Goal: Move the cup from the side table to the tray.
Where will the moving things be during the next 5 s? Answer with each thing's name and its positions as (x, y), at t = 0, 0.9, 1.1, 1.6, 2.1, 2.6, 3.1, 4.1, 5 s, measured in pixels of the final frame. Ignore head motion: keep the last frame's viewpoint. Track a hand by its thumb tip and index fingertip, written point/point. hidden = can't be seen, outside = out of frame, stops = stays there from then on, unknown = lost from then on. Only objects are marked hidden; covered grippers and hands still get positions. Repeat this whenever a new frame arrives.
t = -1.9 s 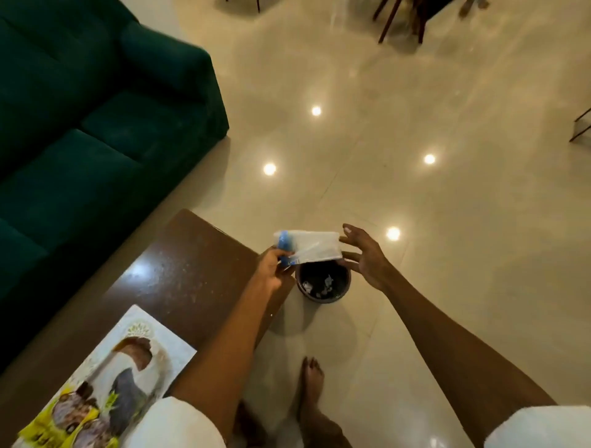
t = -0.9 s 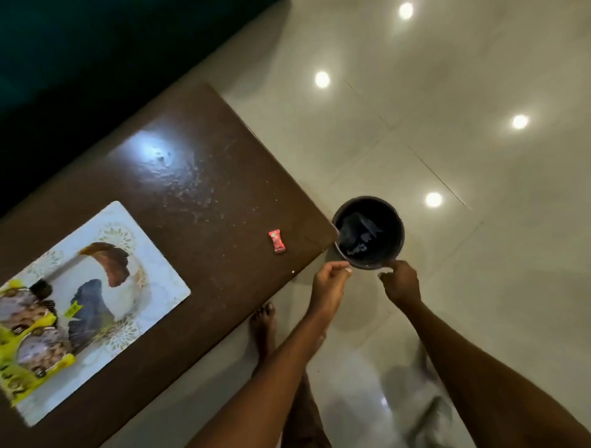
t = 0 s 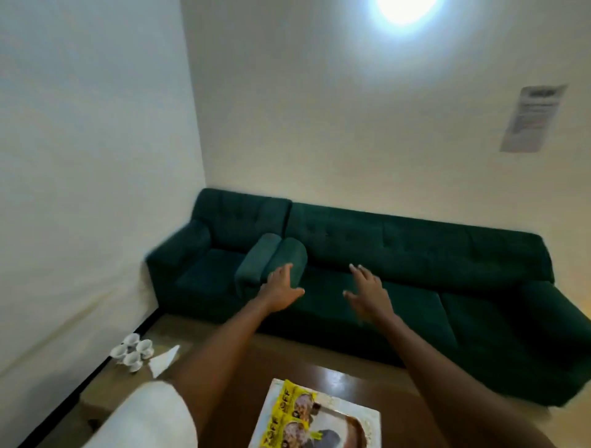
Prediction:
small white cup: (133, 360) (133, 360) (133, 360) (133, 360) (159, 334) (187, 304) (214, 277) (324, 388) (320, 412)
small white cup: (145, 348) (145, 348) (145, 348) (145, 348) (141, 350) (143, 349) (222, 275) (337, 392) (330, 415)
left hand: (303, 289)/(288, 265) (112, 238)/(95, 216) (105, 240)/(88, 223) (119, 321)/(108, 316) (142, 356)/(128, 348) (147, 353)/(136, 348) (222, 282)/(217, 272) (326, 398)/(325, 382) (320, 418)/(321, 401)
right hand: (345, 292)/(353, 264) (190, 211)/(202, 190) (172, 216)/(183, 197) (140, 312)/(143, 293) (144, 358)/(133, 344) (142, 353)/(139, 344) (224, 281)/(226, 271) (332, 401)/(340, 387) (325, 418)/(335, 404)

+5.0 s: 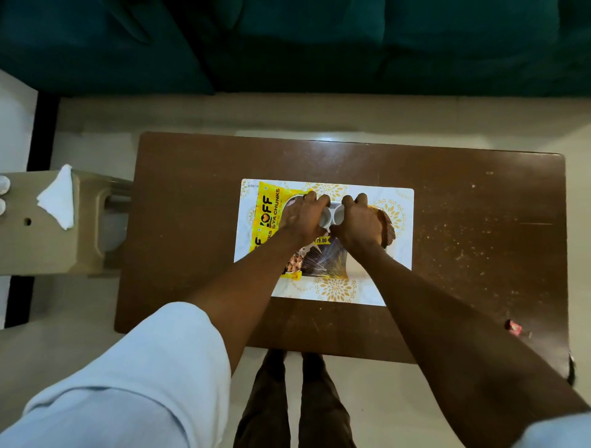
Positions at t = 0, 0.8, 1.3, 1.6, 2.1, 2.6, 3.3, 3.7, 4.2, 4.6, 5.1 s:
small white cup: outside outside outside outside outside outside outside outside (193, 27) (326, 178) (320, 257)
small white cup: outside outside outside outside outside outside outside outside (253, 17) (354, 177) (339, 253)
left hand: (325, 230)/(324, 206) (327, 232)/(320, 193) outside unknown
right hand: (333, 228)/(347, 203) (327, 234)/(349, 187) outside unknown

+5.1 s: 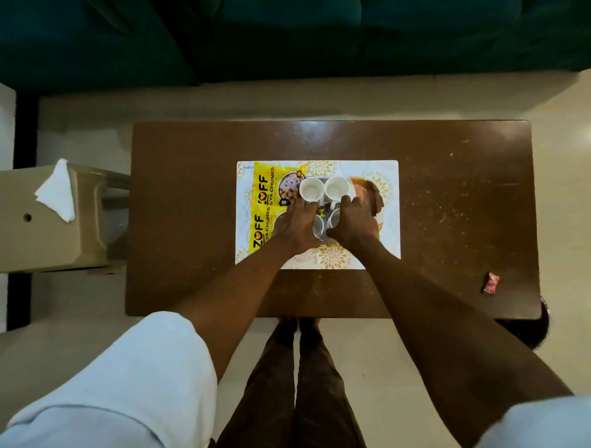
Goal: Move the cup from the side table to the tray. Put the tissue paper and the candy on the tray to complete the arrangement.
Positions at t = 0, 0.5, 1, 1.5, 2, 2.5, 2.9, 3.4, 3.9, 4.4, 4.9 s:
folded white tissue paper: (57, 191) (57, 191) (57, 191) (57, 191) (57, 191) (57, 191) (51, 184) (64, 181) (69, 156) outside outside
left hand: (319, 245)/(312, 211) (320, 236)/(314, 205) (319, 238)/(315, 203) (212, 151)/(174, 109) outside outside (48, 211)/(45, 193) (58, 200)/(60, 191) (39, 156)/(54, 170) outside outside
right hand: (328, 230)/(344, 204) (319, 229)/(339, 204) (316, 233)/(339, 203) (284, 123)/(300, 83) outside outside (48, 198)/(73, 181) (59, 195)/(85, 182) (57, 163)/(70, 158) outside outside

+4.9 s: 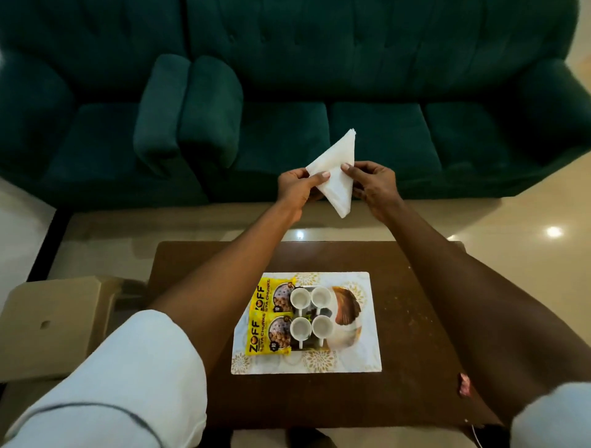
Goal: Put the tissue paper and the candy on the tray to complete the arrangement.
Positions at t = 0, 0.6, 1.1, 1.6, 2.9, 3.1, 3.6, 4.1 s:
folded white tissue paper: (336, 172) (355, 288) (342, 310) (343, 304) (342, 313) stops
red wrapped candy: (464, 384) (464, 384) (464, 384) (464, 384) (465, 379) (442, 365) (376, 324) (371, 318)
left hand: (329, 180)/(322, 178) (340, 308)/(337, 309) (345, 325)/(340, 319) (353, 320)/(349, 315) (462, 384)/(458, 379) (439, 369)/(435, 362) (377, 329)/(376, 326) (374, 325)/(373, 320)
right hand: (344, 170)/(346, 170) (362, 295)/(363, 294) (347, 316)/(353, 314) (353, 313)/(359, 311) (467, 385)/(468, 381) (447, 372)/(443, 365) (384, 328)/(381, 323) (376, 321)/(376, 317)

